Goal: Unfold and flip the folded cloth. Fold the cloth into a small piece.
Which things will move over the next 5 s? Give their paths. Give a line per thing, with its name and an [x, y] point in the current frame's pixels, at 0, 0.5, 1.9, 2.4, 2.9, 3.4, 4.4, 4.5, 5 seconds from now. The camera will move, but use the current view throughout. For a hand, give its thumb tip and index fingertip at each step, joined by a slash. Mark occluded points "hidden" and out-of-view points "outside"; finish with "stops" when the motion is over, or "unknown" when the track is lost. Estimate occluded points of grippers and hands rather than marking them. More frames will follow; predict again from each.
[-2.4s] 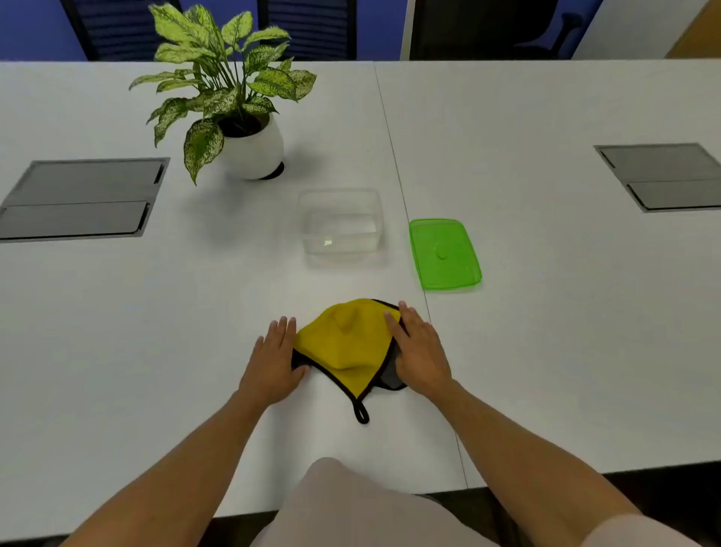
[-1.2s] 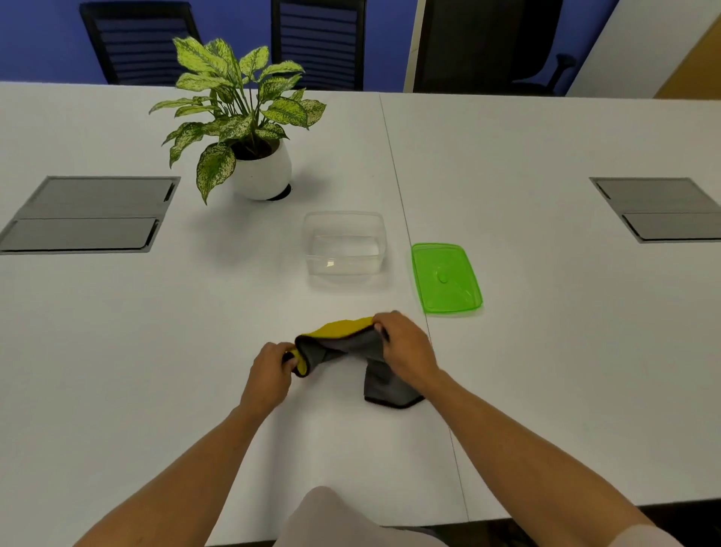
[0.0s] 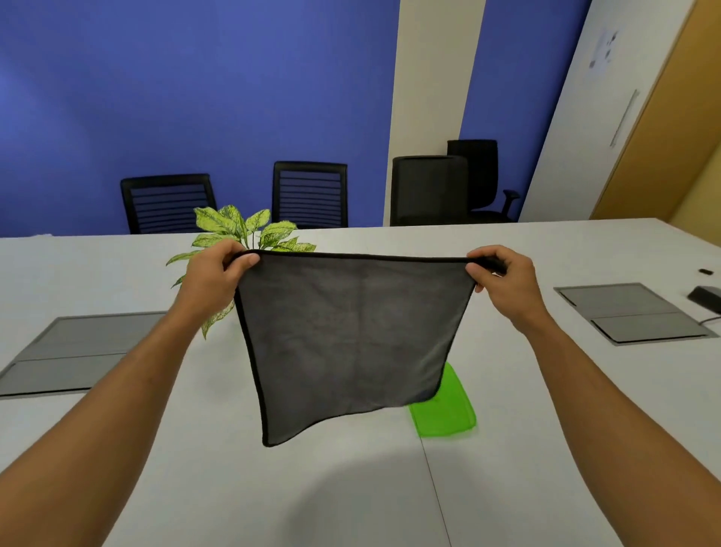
yellow and grey cloth with black trim: [349, 336] [346, 334] [345, 347] [339, 330] [341, 345] [348, 323] [343, 318] [343, 318] [332, 334]
left hand: [256, 254]/[249, 263] [267, 240]/[261, 257] [346, 265]/[332, 267] [301, 280]/[293, 272] [307, 271]/[298, 258] [305, 254]/[301, 241] [281, 221]/[283, 218] [282, 222]/[285, 217] [294, 230]/[288, 242]
right hand: [470, 266]/[469, 257] [436, 253]/[438, 246] [357, 257]/[351, 238] [394, 264]/[381, 255] [398, 258]/[395, 259] [404, 244]/[401, 240] [402, 231]/[401, 218] [402, 237]/[401, 219] [382, 247]/[386, 232]

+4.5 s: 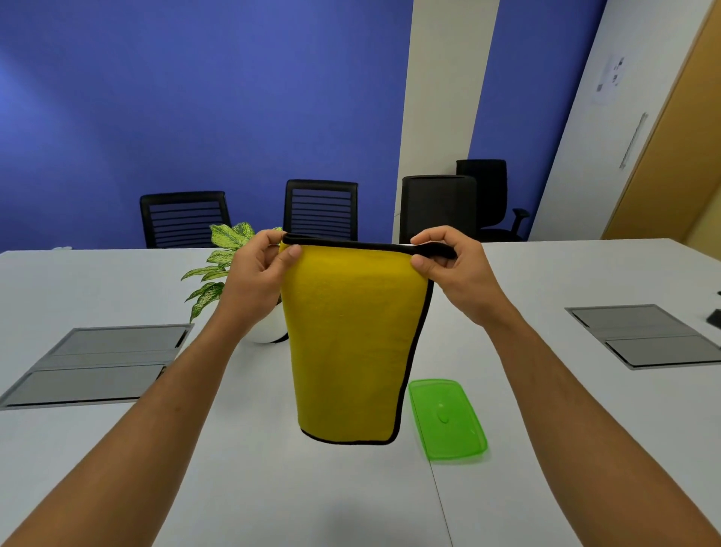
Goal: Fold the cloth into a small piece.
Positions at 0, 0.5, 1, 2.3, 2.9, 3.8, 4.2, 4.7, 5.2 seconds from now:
yellow and grey cloth with black trim: [354, 338] [342, 353] [362, 367] [382, 339] [361, 324] [377, 358] [366, 369] [360, 376] [363, 358]
left hand: [297, 243]/[300, 238] [308, 251]/[301, 262] [351, 253]/[343, 255] [384, 419]/[375, 411] [423, 391]/[362, 373] [300, 393]/[297, 389] [282, 377]/[280, 372] [270, 370]/[272, 364] [258, 342]/[250, 316]
right hand: [413, 258]/[413, 241] [393, 268]/[397, 253] [362, 259]/[357, 246] [388, 216]/[384, 213] [363, 220]/[366, 214] [475, 300]/[473, 301] [474, 341]/[465, 321] [466, 336]/[462, 331] [472, 319]/[475, 303]

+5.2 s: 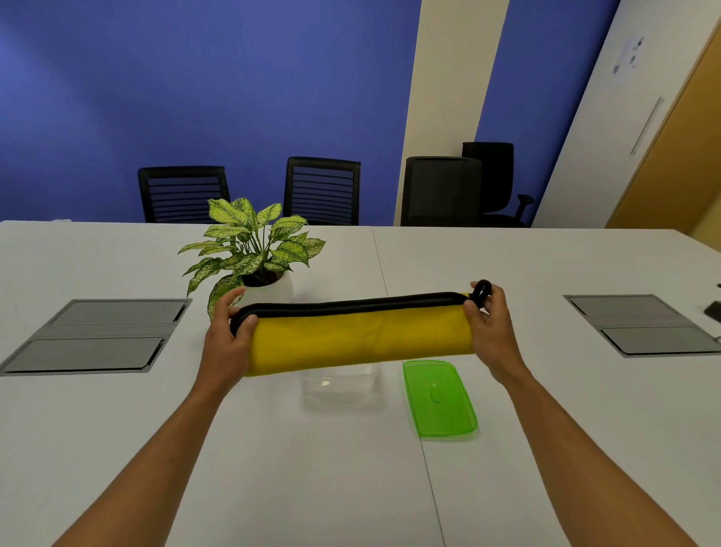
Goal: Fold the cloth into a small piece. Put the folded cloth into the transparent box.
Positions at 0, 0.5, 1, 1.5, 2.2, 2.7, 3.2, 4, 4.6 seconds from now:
yellow and grey cloth with black trim: [357, 335] [355, 340] [350, 349] [358, 346] [358, 332] [352, 346] [348, 351] [337, 338] [339, 359]
left hand: [253, 315]/[246, 290] [244, 312]/[253, 300] [271, 309]/[262, 299] [358, 293]/[344, 279] [339, 325]/[309, 292] [330, 336]/[315, 308] [322, 357]/[325, 337] [316, 333]/[307, 314] [318, 360]/[316, 339]
right hand: [468, 300]/[472, 284] [464, 305]/[473, 280] [423, 312]/[432, 317] [366, 293]/[368, 300] [391, 311]/[392, 298] [390, 328]/[395, 313] [383, 329]/[384, 315] [364, 333]/[372, 325] [364, 352]/[360, 351]

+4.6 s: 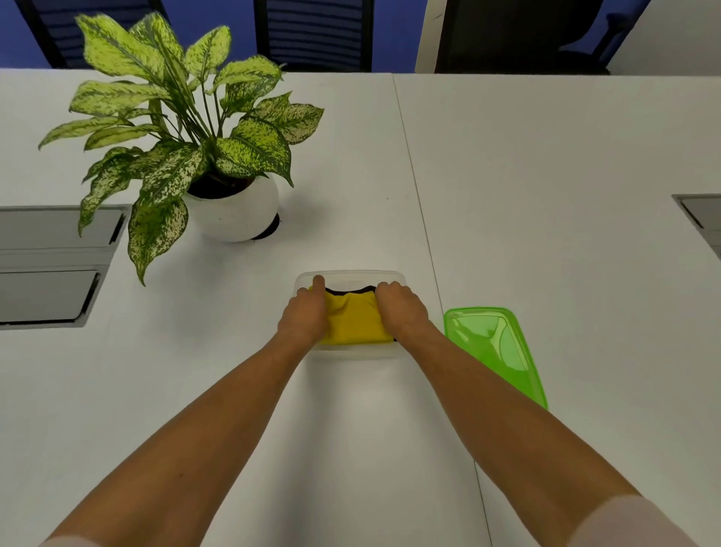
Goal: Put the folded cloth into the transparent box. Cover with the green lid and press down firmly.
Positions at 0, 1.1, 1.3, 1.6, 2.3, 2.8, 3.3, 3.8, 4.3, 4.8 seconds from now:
green plastic lid: [495, 356] [495, 356] [495, 356] [493, 362] [463, 322] [370, 296] [352, 310] [354, 308] [353, 312] [354, 314]
left hand: [322, 317]/[318, 283] [316, 312]/[322, 300] [300, 307]/[298, 286] [293, 319]/[287, 304] [295, 322]/[290, 306] [293, 325]/[291, 307] [285, 325]/[299, 314] [298, 305]/[286, 301] [311, 306]/[291, 290] [313, 307]/[290, 288]
right hand: [390, 306]/[384, 301] [383, 310]/[377, 300] [412, 292]/[415, 283] [469, 353]/[522, 342] [482, 328]/[492, 324] [394, 330]/[360, 293] [343, 357]/[348, 306] [361, 318]/[386, 286] [399, 302]/[413, 292] [401, 306]/[416, 285]

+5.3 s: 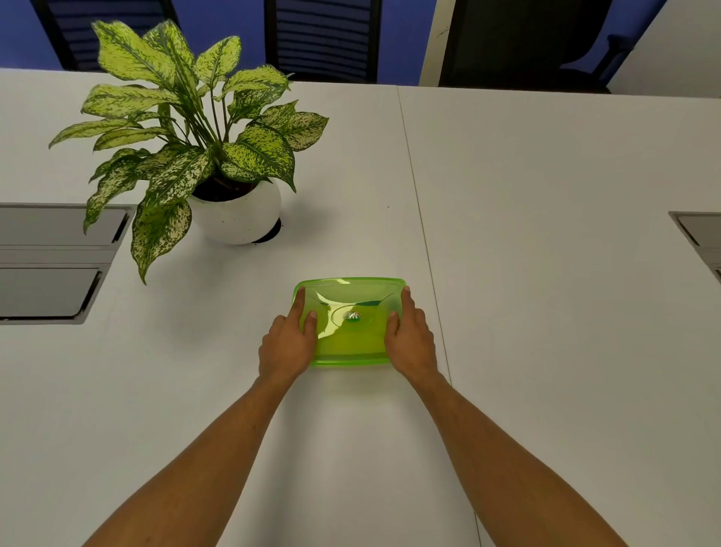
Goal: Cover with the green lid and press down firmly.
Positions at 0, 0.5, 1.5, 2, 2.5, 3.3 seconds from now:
left hand: [310, 311]/[298, 287] [315, 307]/[300, 280] [303, 283]/[292, 282] [304, 284]/[300, 291] [300, 282]/[298, 292] [293, 305]/[290, 333]

